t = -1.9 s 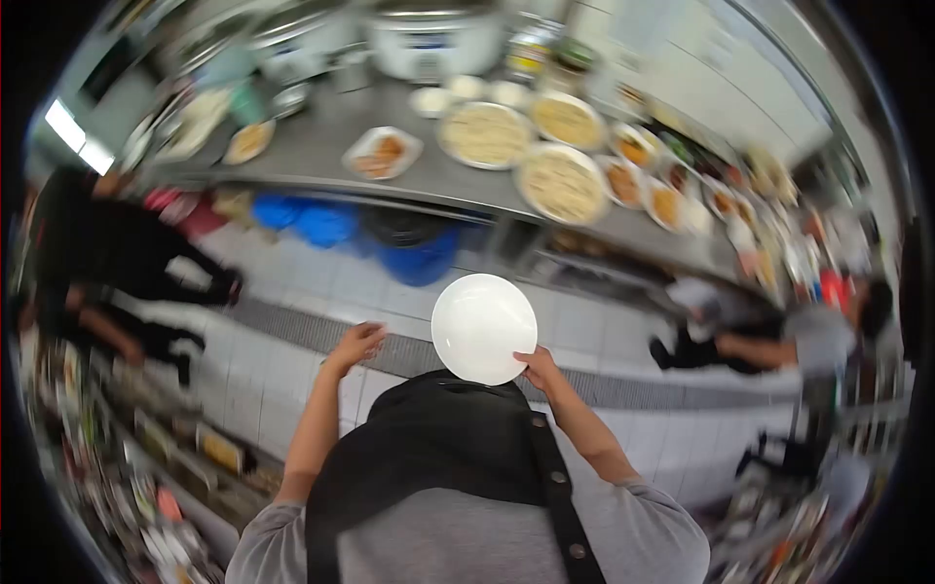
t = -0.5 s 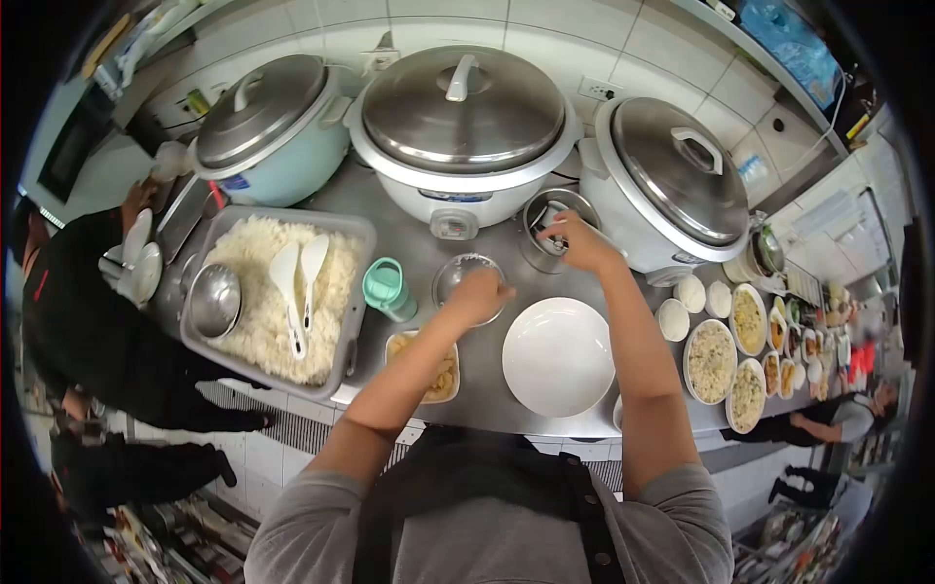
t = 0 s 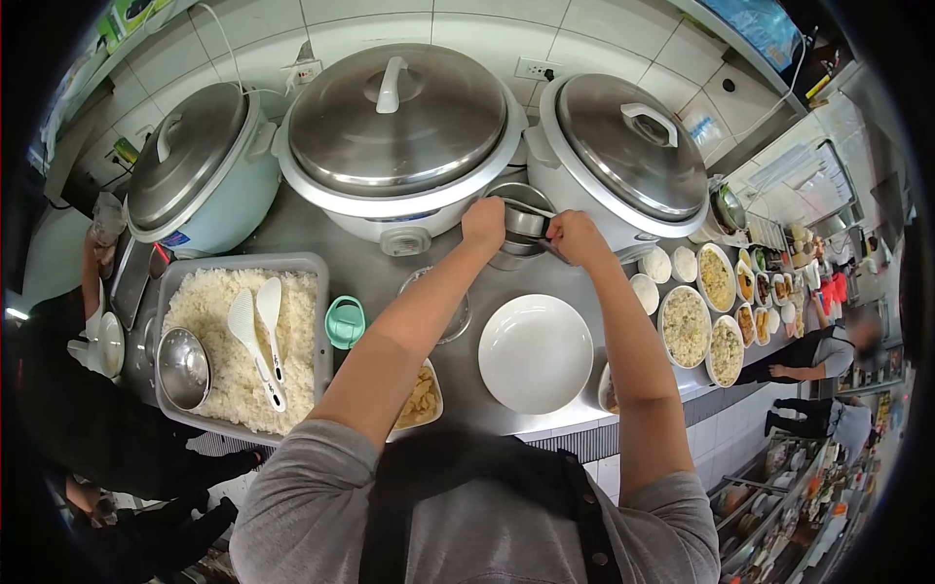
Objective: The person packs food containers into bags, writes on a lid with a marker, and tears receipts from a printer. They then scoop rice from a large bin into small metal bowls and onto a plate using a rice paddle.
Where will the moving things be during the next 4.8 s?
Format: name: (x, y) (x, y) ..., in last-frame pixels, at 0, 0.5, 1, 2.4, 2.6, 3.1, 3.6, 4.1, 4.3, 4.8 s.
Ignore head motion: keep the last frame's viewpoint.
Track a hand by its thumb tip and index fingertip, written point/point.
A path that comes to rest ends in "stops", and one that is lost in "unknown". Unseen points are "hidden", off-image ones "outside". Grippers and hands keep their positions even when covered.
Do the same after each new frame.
straight-sided metal rice mold cup: (523, 223) (501, 218) (513, 218) (411, 290) (242, 387) (136, 406) (123, 373) (105, 369) (106, 357) (83, 333)
white rice paddle: (270, 314) (270, 314) (270, 314) (270, 314) (270, 314) (268, 313) (210, 228) (216, 264) (220, 280) (232, 323)
long white plastic spoon: (532, 209) (514, 215) (538, 215) (514, 218) (512, 218) (505, 228) stops
steel rice cooker lid: (184, 152) (184, 152) (184, 152) (184, 152) (184, 152) (184, 152) (184, 152) (186, 162) (160, 182) (231, 324)
left hand: (492, 218)/(494, 216) (497, 236)/(491, 234) (496, 246)/(492, 240) (443, 317)/(352, 271) (279, 386)/(207, 389) (156, 404)/(122, 413) (129, 383)/(121, 364) (113, 379)/(100, 365) (116, 370)/(101, 351) (97, 338)/(77, 330)
right hand: (555, 241)/(553, 235) (522, 227)/(523, 200) (543, 210)/(547, 204) (526, 231)/(529, 227) (535, 223)/(532, 217) (264, 352)/(261, 332) (181, 255)/(178, 231) (162, 135)/(170, 126) (126, 154)/(129, 134) (209, 312)/(163, 284)

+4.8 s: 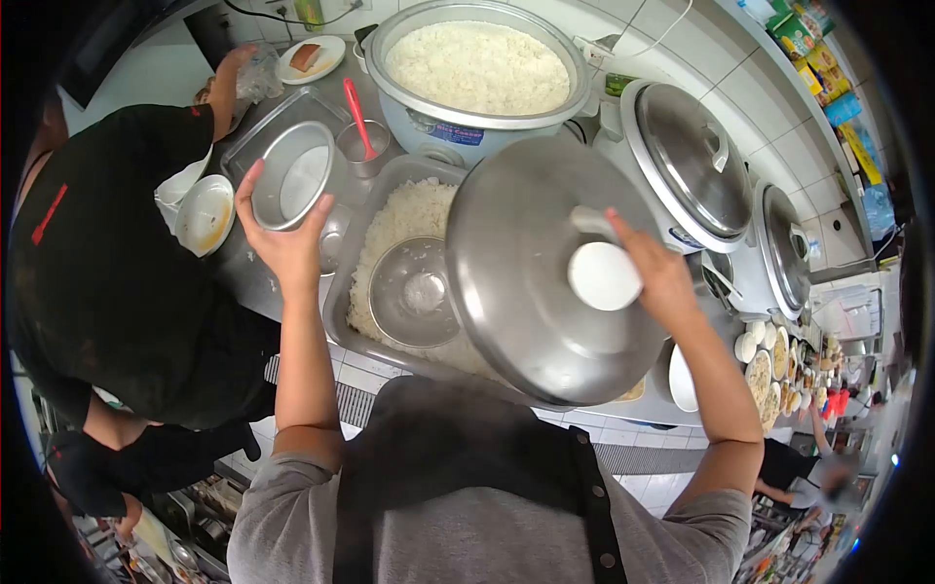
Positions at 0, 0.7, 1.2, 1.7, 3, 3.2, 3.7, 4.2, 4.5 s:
straight-sided metal rice mold cup: (297, 177) (332, 222) (391, 124) (390, 125) (438, 54) (464, 40) (392, 34) (393, 45) (451, 41)
white rice paddle: (606, 276) (541, 186) (496, 6) (470, 32) (509, 37) (503, 55) (491, 100) (510, 94) (501, 31)
steel rice cooker lid: (562, 270) (514, 254) stops
left hand: (335, 199)/(266, 166) (364, 250)/(302, 184) (411, 150)/(374, 93) (411, 150)/(362, 88) (461, 76)/(401, 9) (490, 63)/(414, 5) (419, 52)/(348, 12) (418, 69)/(346, 13) (473, 65)/(408, 8)
right hand: (629, 263)/(614, 209) (581, 192)/(565, 162) outside/(508, 2) (478, 20)/(476, 25) (522, 18)/(523, 21) outside (505, 92)/(503, 91) (520, 82)/(518, 83) (529, 34)/(532, 36)

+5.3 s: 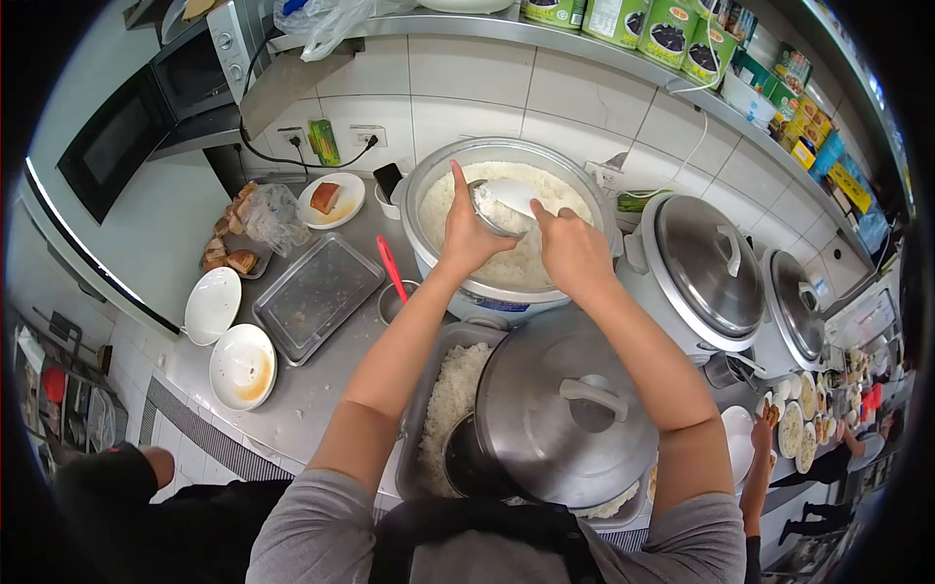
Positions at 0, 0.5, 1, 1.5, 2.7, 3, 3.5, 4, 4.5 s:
straight-sided metal rice mold cup: (500, 209) (491, 212) (482, 212) (479, 210) (375, 320) (384, 337) (430, 424) (457, 395) (689, 484)
white rice paddle: (514, 197) (550, 173) (519, 204) (495, 209) (615, 389) (561, 209) (478, 168) (560, 368) (538, 426)
steel rice cooker lid: (567, 409) (567, 409) (567, 409) (567, 409) (598, 404) (556, 265) (508, 211) stops
left hand: (519, 240)/(452, 164) (512, 244)/(439, 163) (507, 242)/(434, 170) (502, 234)/(432, 177) (407, 353)/(324, 276) (417, 375)/(322, 301) (462, 461)/(383, 372) (491, 445)/(407, 344) (685, 521)/(707, 447)
right hand: (555, 230)/(543, 198) (562, 213)/(552, 188) (535, 232)/(531, 211) (505, 253)/(511, 224) (651, 408)/(640, 370) (618, 234)/(591, 188) (514, 170)/(500, 149) (588, 386)/(579, 373) (715, 471)/(696, 456)

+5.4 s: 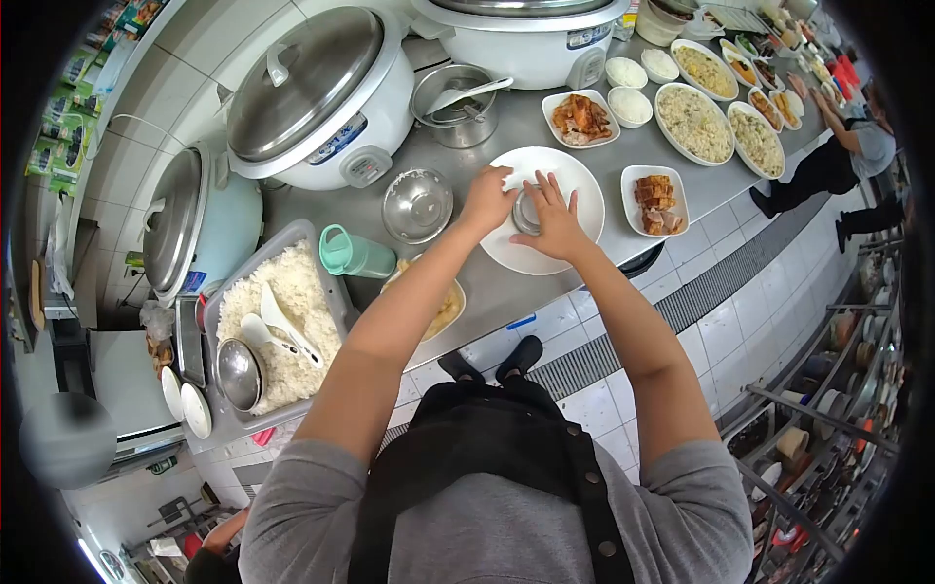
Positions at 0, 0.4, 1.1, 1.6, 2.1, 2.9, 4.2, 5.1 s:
white rice paddle: (263, 334) (263, 334) (263, 334) (263, 334) (263, 328) (233, 317) (227, 306) (234, 321)
small steel bowl: (418, 204) (418, 204) (413, 203) (208, 338) (240, 378) (202, 354) (203, 338) (178, 343)
left hand: (522, 196)/(511, 175) (532, 204)/(530, 181) (364, 361)/(355, 338) (198, 345)/(205, 337) (222, 381)/(221, 365) (190, 365)/(197, 359) (197, 355)/(199, 346) (183, 360)/(180, 349)
right hand: (523, 230)/(533, 184) (548, 230)/(542, 214) (438, 172)/(440, 161) (222, 318)/(223, 306) (269, 336)/(263, 323) (225, 320)/(227, 313) (215, 300)/(222, 297) (226, 328)/(229, 320)

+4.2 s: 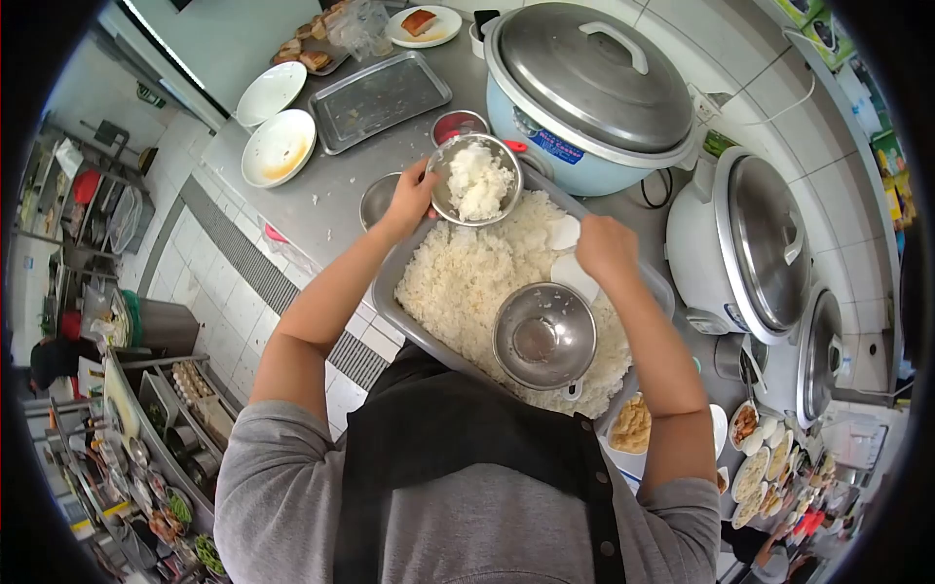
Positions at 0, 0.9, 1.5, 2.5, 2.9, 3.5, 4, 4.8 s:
white rice paddle: (565, 234) (525, 229) (535, 189) (504, 178) (477, 197) (452, 196) (415, 151) (516, 248)
small steel bowl: (475, 180) (440, 131) (490, 204) (484, 188) (473, 198) (467, 185) (392, 116) (397, 156)
small steel bowl: (383, 203) (383, 203) (383, 203) (383, 203) (383, 203) (383, 203) (383, 203) (384, 229)
left hand: (440, 177)/(449, 169) (416, 149)/(422, 130) (466, 204)/(483, 190) (459, 186)/(480, 171) (452, 194)/(474, 175) (439, 186)/(460, 173) (366, 130)/(379, 114) (367, 216)/(368, 207)
right hand: (594, 236)/(592, 238) (525, 231)/(536, 231) (545, 255)/(561, 226) (519, 243)/(527, 215) (505, 250)/(504, 218) (488, 250)/(477, 213) (445, 195)/(454, 172) (544, 252)/(545, 257)

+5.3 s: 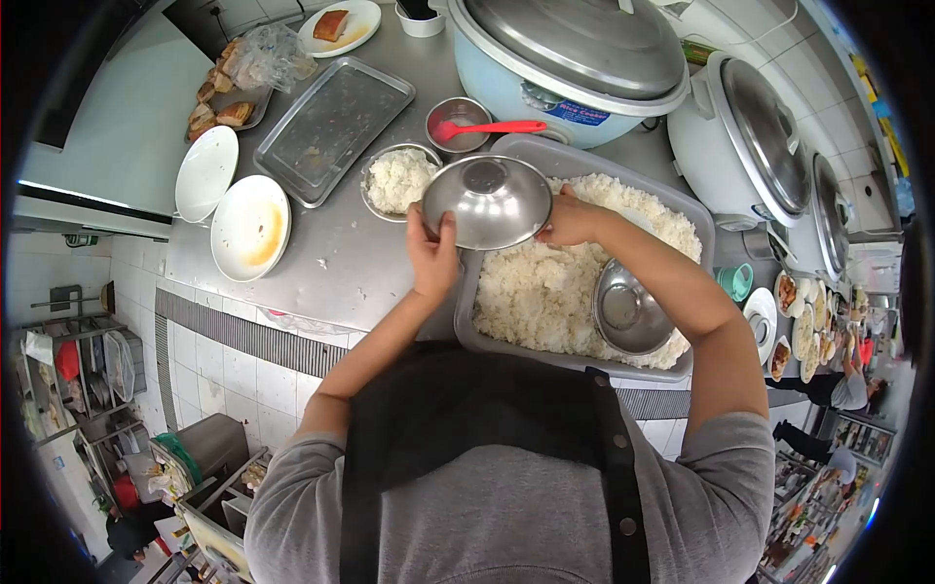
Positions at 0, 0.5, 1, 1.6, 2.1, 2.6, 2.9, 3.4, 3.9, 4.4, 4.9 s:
white rice paddle: (577, 232) (579, 232) (635, 198) (585, 228) (598, 232) (632, 161) (575, 192) (594, 201) (612, 192) (592, 227) (614, 152)
small steel bowl: (486, 201) (531, 215) (539, 203) (523, 163) (544, 204) (548, 207) (560, 206) (572, 209) (530, 160) (512, 157) (558, 190)
left hand: (446, 215)/(438, 210) (497, 216)/(507, 195) (505, 199)/(510, 170) (487, 181)/(478, 146) (520, 209)/(529, 169) (518, 210)/(519, 172) (527, 204)/(529, 169) (531, 207)/(531, 175) (495, 182)/(480, 142) (476, 180)/(461, 139) (523, 201)/(517, 162)
right hand: (545, 235)/(547, 239) (584, 234)/(579, 236) (664, 189)/(663, 199) (592, 234)/(587, 234) (632, 209)/(620, 209) (681, 189)/(671, 177) (626, 249)/(609, 209) (641, 246)/(627, 219) (646, 202)/(641, 200) (600, 236)/(594, 235) (659, 199)/(650, 165)

